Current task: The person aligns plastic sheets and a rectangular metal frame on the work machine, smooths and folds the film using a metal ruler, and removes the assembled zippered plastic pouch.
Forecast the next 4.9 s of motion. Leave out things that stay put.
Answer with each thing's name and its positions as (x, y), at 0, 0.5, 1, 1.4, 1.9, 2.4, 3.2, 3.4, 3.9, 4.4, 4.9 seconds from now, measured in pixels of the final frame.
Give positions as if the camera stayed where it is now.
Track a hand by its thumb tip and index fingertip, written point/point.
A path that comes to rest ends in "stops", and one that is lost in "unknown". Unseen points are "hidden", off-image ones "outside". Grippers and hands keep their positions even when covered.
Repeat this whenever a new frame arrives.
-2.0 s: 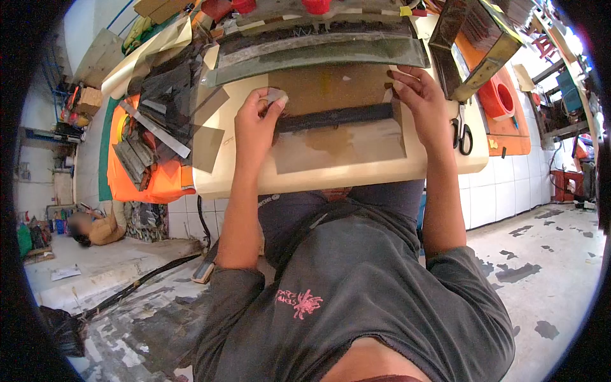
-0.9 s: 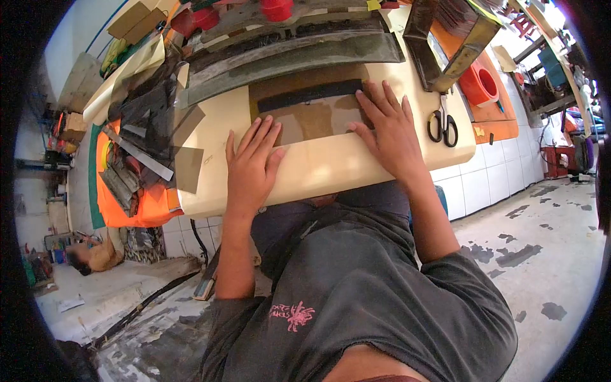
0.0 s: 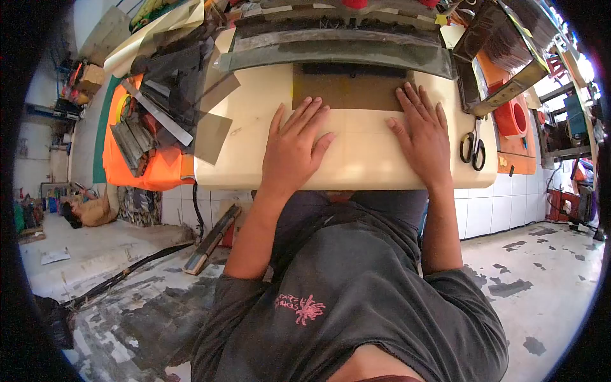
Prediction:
left hand: (328, 135)/(326, 107) (316, 117)/(303, 85) (314, 118)/(300, 91) (314, 115)/(304, 82) (312, 115)/(305, 86) (313, 115)/(307, 85) stops
right hand: (391, 119)/(402, 89) (392, 120)/(403, 93) (391, 121)/(400, 95) (394, 122)/(403, 97) (394, 123)/(406, 102) (396, 122)/(408, 102) (398, 120)/(409, 100) (399, 120)/(408, 99) (401, 121)/(410, 98) (419, 118)/(421, 108) (406, 116)/(419, 96)

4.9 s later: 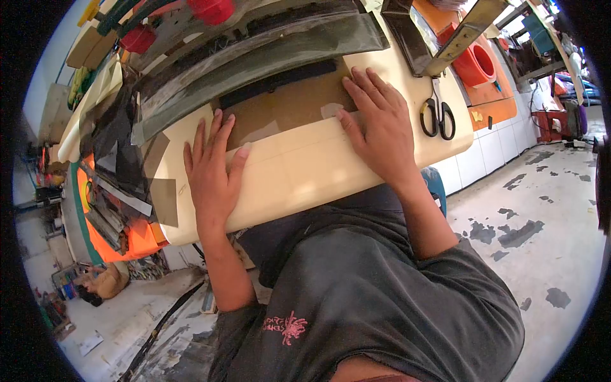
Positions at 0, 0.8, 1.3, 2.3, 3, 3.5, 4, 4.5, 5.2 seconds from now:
right hand: (341, 110)/(351, 80) (338, 108)/(346, 74) (340, 105)/(340, 75) (341, 107)/(345, 69) (337, 108)/(357, 67) (369, 107)/(368, 84) (380, 111)/(370, 95) (377, 108)/(374, 90) (375, 108)/(373, 93)

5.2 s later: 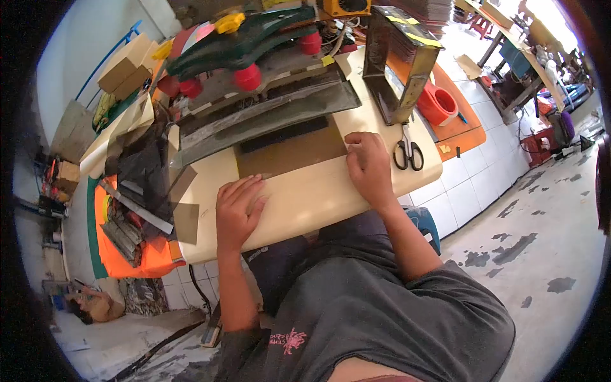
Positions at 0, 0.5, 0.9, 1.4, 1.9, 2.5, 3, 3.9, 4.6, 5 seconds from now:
rectangular metal frame: (400, 64) (400, 64) (400, 64) (400, 66) (404, 64) (466, 111) (345, 221) (319, 175) (312, 176) (307, 169)
left hand: (263, 200)/(261, 183) (266, 197)/(261, 183) (263, 196)/(260, 182) (263, 196)/(259, 184) (262, 196)/(258, 185) (276, 209)/(261, 187) (283, 220)/(259, 186) (285, 220)/(255, 187) (285, 220)/(259, 184) (279, 220)/(257, 187)
right hand: (355, 150)/(353, 140) (354, 149)/(351, 140) (364, 142)/(365, 134) (417, 81)/(411, 69) (418, 71)/(408, 71) (465, 196)/(469, 179) (383, 290)/(396, 270) (324, 229)/(326, 220) (317, 226)/(319, 217) (309, 218)/(314, 206)

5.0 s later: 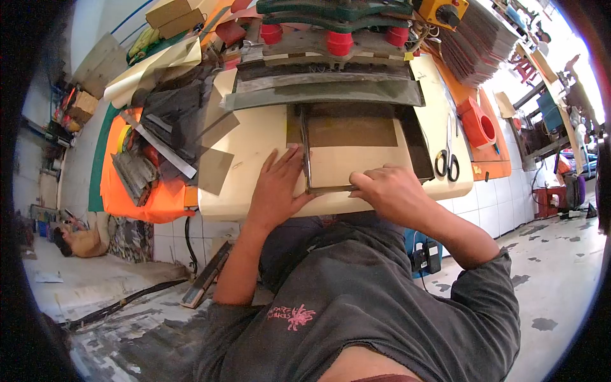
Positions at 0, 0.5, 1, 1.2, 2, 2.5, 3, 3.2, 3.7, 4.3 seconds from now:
rectangular metal frame: (364, 148) (360, 133) (353, 121) (350, 115) (343, 111) (336, 111) stops
right hand: (354, 195)/(362, 184) (353, 175)/(360, 164) (344, 152)/(347, 139) (340, 138)/(344, 128) (335, 125)/(339, 112) (331, 119)/(330, 106) (331, 124)/(334, 110) (330, 123)/(333, 108) (332, 123)/(332, 110) (331, 118)/(324, 106)

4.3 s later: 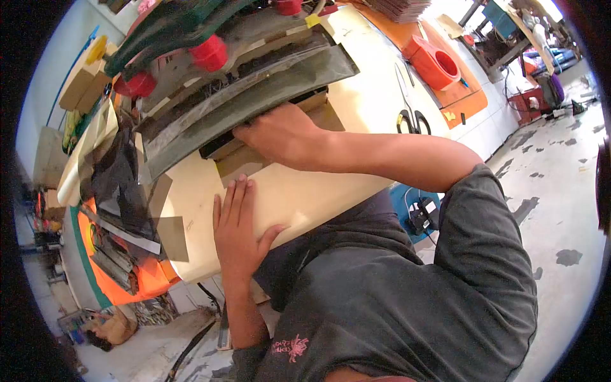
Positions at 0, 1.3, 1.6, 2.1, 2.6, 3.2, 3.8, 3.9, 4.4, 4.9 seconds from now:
left hand: (284, 225)/(249, 182) (285, 223)/(249, 182) (285, 222)/(250, 182) (282, 221)/(246, 184) (280, 224)/(249, 191) (280, 222)/(251, 190) (267, 221)/(248, 198) (265, 221)/(246, 198) (276, 215)/(241, 181) (271, 213)/(240, 189)
right hand: (255, 134)/(240, 125) (254, 135)/(246, 125) (255, 137)/(246, 127) (262, 148)/(246, 128) (290, 164)/(268, 148) (303, 175)/(289, 163) (312, 185)/(303, 176) (323, 182)/(313, 170) (316, 179)/(307, 142) (312, 174)/(306, 144)

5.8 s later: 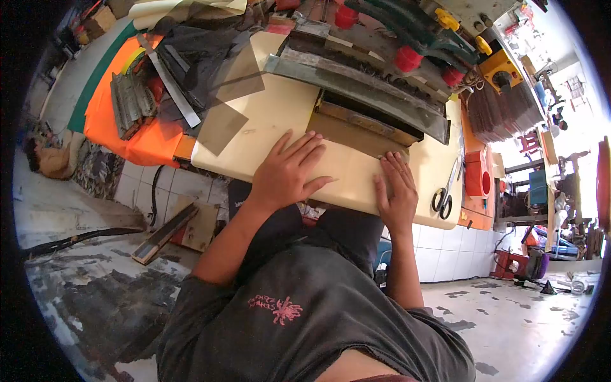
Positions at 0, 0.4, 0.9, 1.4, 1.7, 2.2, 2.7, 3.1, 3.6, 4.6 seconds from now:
right hand: (379, 177)/(384, 158) (381, 177)/(385, 159) (383, 178)/(386, 160) (385, 178)/(387, 161) (385, 179)/(389, 162) (396, 180)/(400, 171) (388, 178)/(393, 163) (396, 179)/(397, 169) (402, 180)/(403, 170) (400, 183)/(402, 175)

